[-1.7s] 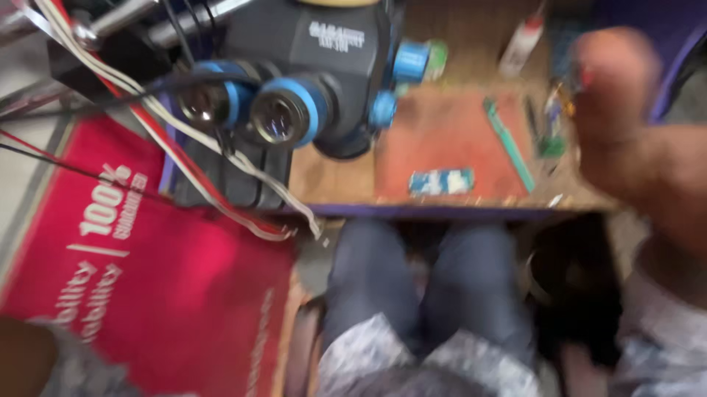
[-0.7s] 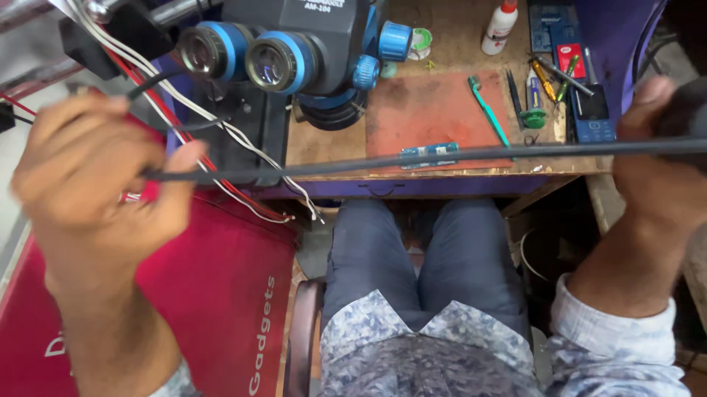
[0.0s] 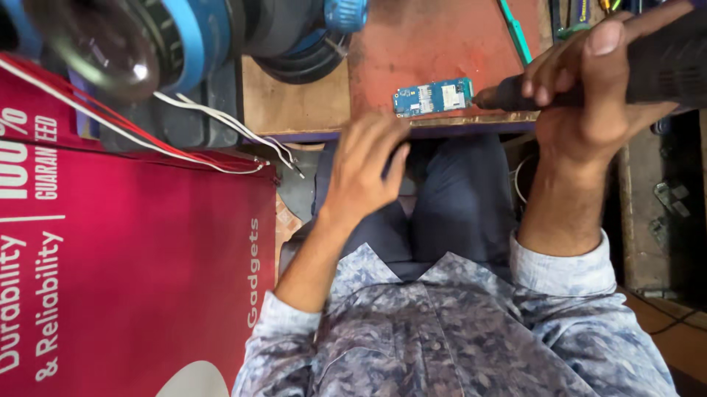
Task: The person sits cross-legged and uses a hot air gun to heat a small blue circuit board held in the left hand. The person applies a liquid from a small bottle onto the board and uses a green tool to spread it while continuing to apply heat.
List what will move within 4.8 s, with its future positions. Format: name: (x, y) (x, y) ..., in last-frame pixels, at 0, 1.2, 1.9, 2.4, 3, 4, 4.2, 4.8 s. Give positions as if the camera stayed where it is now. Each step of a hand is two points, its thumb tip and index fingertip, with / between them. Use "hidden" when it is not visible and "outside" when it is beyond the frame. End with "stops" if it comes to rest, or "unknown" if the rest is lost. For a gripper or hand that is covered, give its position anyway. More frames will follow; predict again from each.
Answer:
black hot air gun: (630, 75) (591, 80) (590, 59) outside outside (665, 39) (682, 44) (651, 36)
small blue circuit board: (433, 98) hidden hidden hidden hidden (463, 98) (463, 72) (472, 52)
left hand: (405, 147)/(404, 123) (385, 163)/(389, 159) (399, 173)/(403, 170) (418, 136)/(418, 138) (414, 134)/(413, 138) (418, 131)/(408, 141) (435, 65)/(424, 80) (451, 112)/(430, 68)
right hand: (606, 35)/(600, 50) (621, 75)/(578, 98) (626, 34)/(615, 43) outside outside outside/(651, 58) (699, 0)/(644, 60) (631, 2)/(620, 21)

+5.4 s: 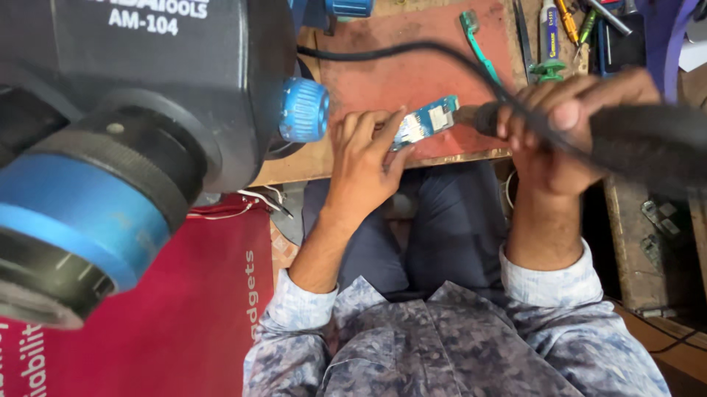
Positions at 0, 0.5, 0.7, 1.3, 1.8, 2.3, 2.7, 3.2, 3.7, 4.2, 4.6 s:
black hot air gun: (597, 130) (505, 222) (503, 229) (513, 225) (506, 226) (505, 227) (503, 223) (502, 226) (500, 226) stops
left hand: (410, 151)/(403, 108) (399, 149)/(393, 115) stops
right hand: (568, 100)/(577, 97) (461, 236)/(488, 218) (454, 237)/(481, 227) (465, 227)/(487, 224) (456, 230)/(482, 228) (454, 230)/(479, 227) (456, 232)/(479, 224) (455, 230)/(479, 225) (453, 229)/(475, 225) (455, 229)/(476, 226) (451, 232)/(471, 229)

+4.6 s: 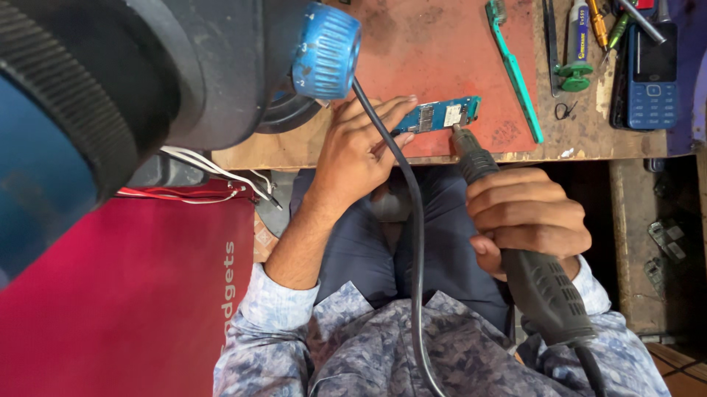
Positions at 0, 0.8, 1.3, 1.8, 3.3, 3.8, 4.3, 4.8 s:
black hot air gun: (521, 236) (529, 235) (536, 240) (542, 239) (591, 244) (556, 264) (533, 253) (526, 254)
small blue circuit board: (436, 115) (435, 115) (435, 115) (436, 115) (442, 115) (447, 122) (450, 128) (447, 129)
right hand: (467, 235)/(490, 233) (477, 233)/(499, 231) (489, 239)/(511, 234) (494, 236)/(516, 234) (562, 270)/(589, 214) (518, 243)/(535, 239) (494, 233)/(513, 233) (486, 231)/(505, 230)

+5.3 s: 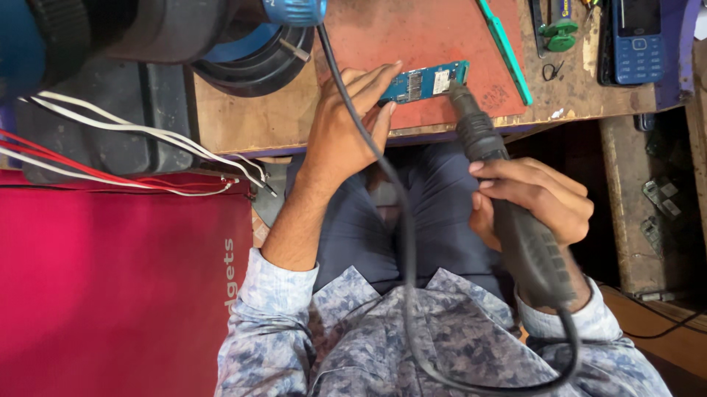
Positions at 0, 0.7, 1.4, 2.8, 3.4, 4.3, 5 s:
black hot air gun: (511, 198) (514, 205) (517, 186) (520, 188) (523, 187) (519, 183) (515, 185)
small blue circuit board: (423, 84) (431, 76) (443, 63) (446, 63) (434, 62) stops
left hand: (389, 109)/(396, 63) (390, 102)/(399, 60) (395, 100)/(404, 57) (392, 105)/(398, 55) (256, 97)/(244, 86) (396, 104)/(383, 65) (390, 102)/(387, 73)
right hand: (469, 189)/(488, 181) (477, 188)/(491, 183) (482, 185)/(496, 175) (480, 179)/(494, 174) (485, 179)/(499, 172) (481, 179)/(496, 171) (476, 179)/(489, 172)

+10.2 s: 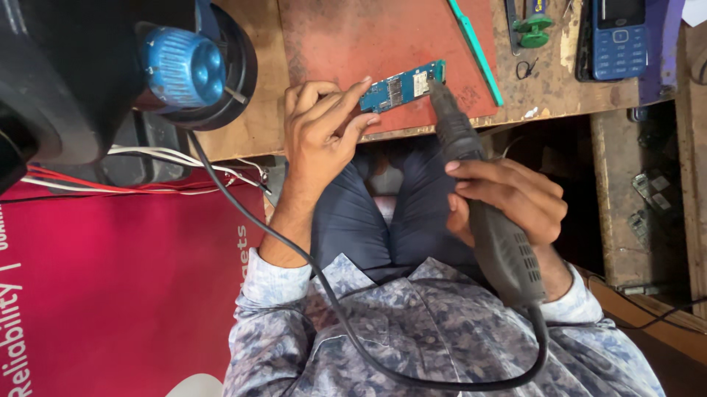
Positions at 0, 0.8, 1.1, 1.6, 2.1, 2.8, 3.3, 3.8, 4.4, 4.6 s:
right hand: (450, 191)/(461, 185) (451, 189)/(465, 183) (451, 188)/(465, 182) (455, 189)/(470, 182) (458, 187)/(472, 182) (462, 182)/(477, 180) (460, 179)/(478, 175) (459, 180)/(476, 176) (455, 184)/(467, 178) (455, 184)/(470, 177)

